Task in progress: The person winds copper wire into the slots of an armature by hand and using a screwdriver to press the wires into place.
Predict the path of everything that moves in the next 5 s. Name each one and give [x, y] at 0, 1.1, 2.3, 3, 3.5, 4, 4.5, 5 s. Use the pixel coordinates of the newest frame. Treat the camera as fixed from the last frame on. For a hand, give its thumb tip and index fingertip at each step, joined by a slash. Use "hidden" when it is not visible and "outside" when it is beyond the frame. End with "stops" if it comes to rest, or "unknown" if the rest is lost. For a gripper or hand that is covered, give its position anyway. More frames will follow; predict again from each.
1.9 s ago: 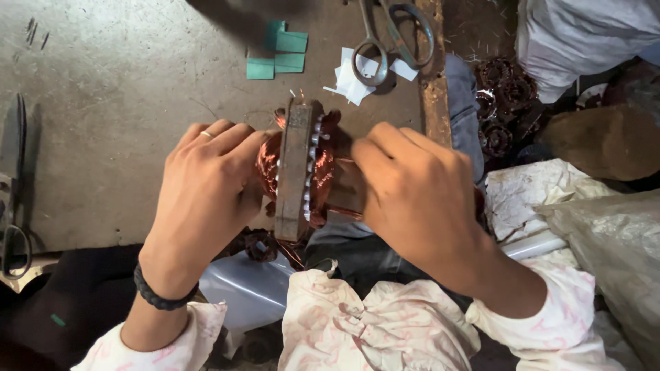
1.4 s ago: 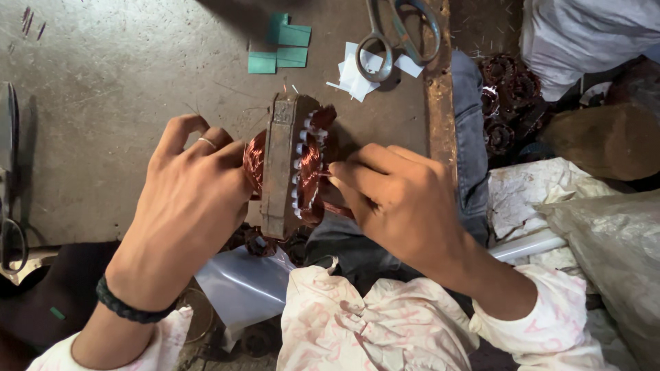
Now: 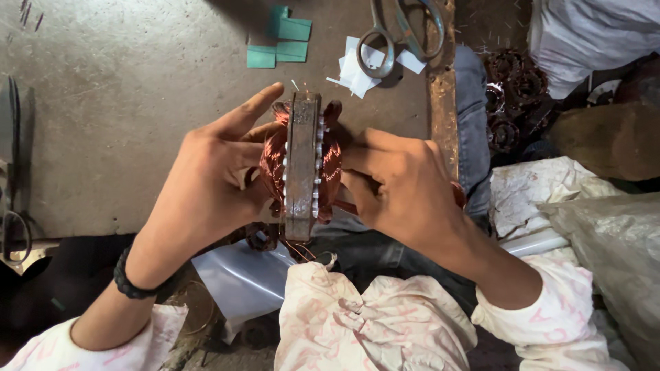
steel stator core with copper windings: [301, 165] [298, 156] [252, 175] [269, 173] [273, 169] [273, 169] [269, 164] [273, 163]
copper wire coil loop: [351, 201] [400, 197] [377, 216] [348, 214] [317, 211] [324, 215] [320, 208] [317, 206]
small white insulation paper piece: hidden hidden hidden [377, 194] [304, 171] [303, 172] [299, 170] [299, 167]
left hand: [268, 185]/[297, 160] [274, 217]/[273, 193] [243, 226]/[262, 152] [279, 225]/[283, 168] [287, 214]/[284, 162] [291, 218]/[284, 164] [284, 214]/[282, 165] [291, 216]/[282, 170]
right hand: [347, 174]/[339, 161] [383, 119]/[365, 89] [402, 207]/[409, 194] [393, 198]/[391, 187] [312, 181]/[313, 167] [314, 180]/[313, 167] [315, 176]/[314, 168] [307, 176]/[309, 166]

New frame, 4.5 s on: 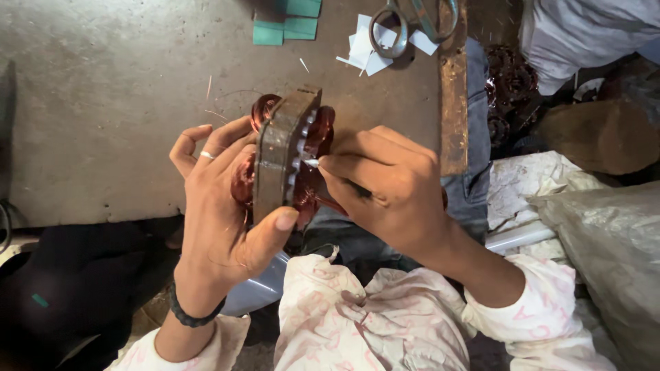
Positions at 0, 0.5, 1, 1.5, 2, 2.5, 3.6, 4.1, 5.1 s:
steel stator core with copper windings: [283, 157] [287, 155] [285, 153] [289, 154] [303, 124] [250, 140] [274, 166] [280, 154] [285, 174]
copper wire coil loop: [335, 204] [331, 201] [347, 207] [359, 213] [343, 197] [355, 202] [405, 162] [410, 163] [344, 168]
left hand: [300, 210]/[294, 157] [307, 212]/[293, 162] [304, 209]/[290, 167] [306, 215]/[299, 162] [319, 138]/[231, 43] [262, 120]/[224, 61] [289, 163]/[294, 63] [241, 113]/[227, 45] [350, 215]/[373, 187]
right hand: [327, 170]/[327, 162] [319, 169]/[323, 159] [324, 168]/[329, 149] [304, 161]/[348, 137] [327, 196]/[321, 171] [448, 209]/[403, 203] [511, 168]/[484, 190] [529, 183]/[487, 203] [324, 206]/[331, 142]

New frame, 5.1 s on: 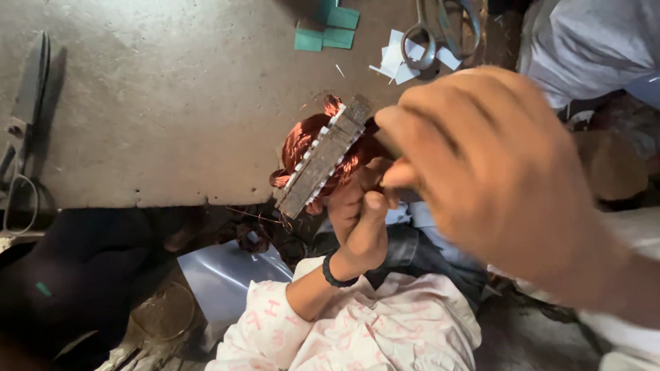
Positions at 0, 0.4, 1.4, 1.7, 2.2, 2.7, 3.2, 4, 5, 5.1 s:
steel stator core with copper windings: [324, 157] [316, 153] [340, 163] [328, 167] [307, 165] [315, 166] [319, 164] [308, 157] [321, 156] [317, 159]
copper wire coil loop: [379, 155] [380, 172] [378, 166] [367, 163] [388, 156] [388, 119] [395, 122] [393, 135] [406, 141] [404, 141]
left hand: [375, 203]/[395, 181] [371, 212]/[374, 172] [120, 229]/[114, 173] [287, 177]/[298, 162] [321, 185]/[321, 174] [301, 181]/[312, 172] [301, 174]/[301, 163] [307, 148]/[301, 133] [311, 162]/[314, 139] [319, 161]/[314, 142]
right hand: [372, 179]/[382, 123] [363, 183]/[365, 107] [386, 121]/[343, 98] [368, 123]/[328, 104] [390, 213]/[377, 203] [391, 140]/[369, 139] [368, 163]/[393, 156] [368, 153]/[370, 147] [366, 162]/[385, 166] [365, 166]/[378, 165]

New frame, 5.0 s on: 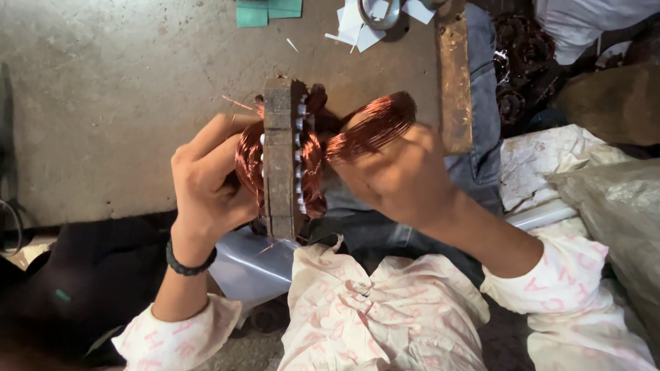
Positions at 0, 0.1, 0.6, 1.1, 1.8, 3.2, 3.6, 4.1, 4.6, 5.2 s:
steel stator core with copper windings: [280, 158] [275, 162] [271, 154] [277, 154] [277, 160] [282, 160] [283, 161] [287, 166] [275, 143] [255, 158]
copper wire coil loop: [371, 128] [368, 128] [361, 125] [364, 131] [363, 137] [364, 130] [366, 131] [368, 137] [319, 96] [305, 139]
left hand: [274, 164]/[270, 140] [282, 163]/[271, 144] [280, 168]/[270, 147] [286, 175]/[275, 153] [290, 177]/[272, 149] [294, 180]/[268, 155] [290, 176]/[271, 150] [264, 178]/[260, 155] [223, 164]/[250, 155] [240, 155]/[252, 168]
right hand: [330, 158]/[353, 159] [328, 163]/[344, 159] [337, 157]/[353, 159] [336, 143]/[336, 111] [394, 89]/[360, 68] [334, 168]/[352, 169] [348, 169]/[331, 159] [323, 248]/[319, 195] [284, 152]/[292, 172] [298, 133]/[294, 78]

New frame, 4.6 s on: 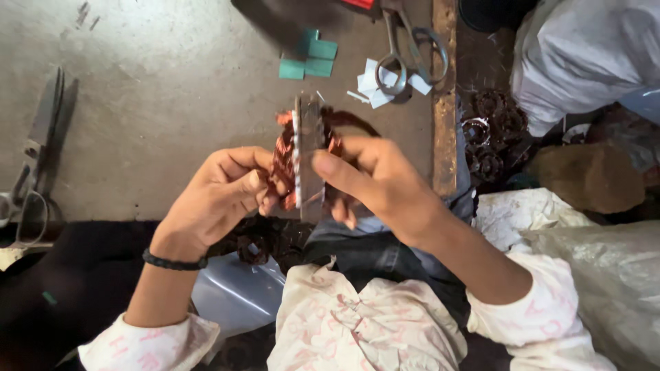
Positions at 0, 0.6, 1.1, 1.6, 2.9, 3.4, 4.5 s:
steel stator core with copper windings: [308, 158] [285, 170] [276, 162] [285, 165] [280, 169] [287, 173] [287, 180]
copper wire coil loop: [354, 124] [334, 158] [341, 201] [342, 211] [348, 223] [347, 228] [359, 222]
left hand: [259, 170]/[280, 167] [269, 167]/[277, 180] [275, 178]/[260, 171] [274, 179]/[268, 164] [270, 184]/[262, 156] [260, 191]/[248, 183] [266, 190]/[248, 187]
right hand: [323, 164]/[317, 185] [328, 152]/[332, 107] [326, 169]/[338, 165] [319, 171]/[338, 168] [327, 178]/[316, 170] [318, 212]/[321, 198] [326, 183]/[340, 165]

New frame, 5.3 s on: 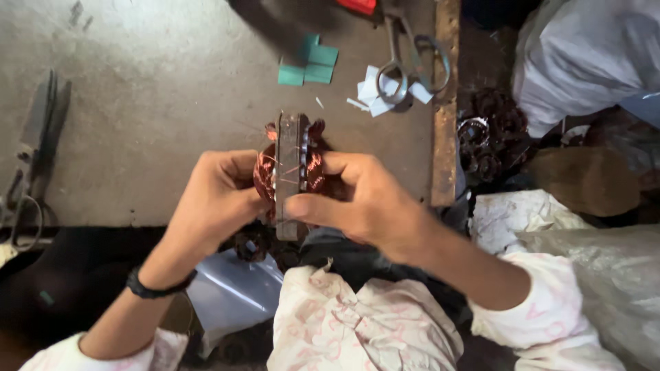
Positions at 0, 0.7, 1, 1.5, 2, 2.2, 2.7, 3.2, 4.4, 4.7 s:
steel stator core with copper windings: [290, 175] [284, 191] [288, 189] [293, 191] [294, 189] [295, 188] [293, 188] [292, 189] [310, 187] [297, 182]
copper wire coil loop: [335, 188] [364, 157] [366, 151] [363, 151] [370, 143] [370, 144] [367, 139] [355, 176] [347, 166] [340, 155]
left hand: [287, 184]/[291, 181] [281, 167]/[258, 149] [287, 174]/[274, 150] [294, 184]/[289, 150] [288, 182]/[286, 148] [291, 183]/[288, 150] [291, 181]/[290, 157] [290, 176]/[288, 148] [283, 174]/[288, 181] [289, 177]/[282, 165]
right hand: [294, 209]/[283, 196] [407, 128]/[392, 117] [372, 109]/[358, 161] [392, 128]/[389, 144] [336, 172]/[340, 150] [338, 176]/[341, 152] [407, 142]/[387, 115] [353, 205]/[341, 201] [339, 187]/[342, 175] [337, 184]/[339, 171]

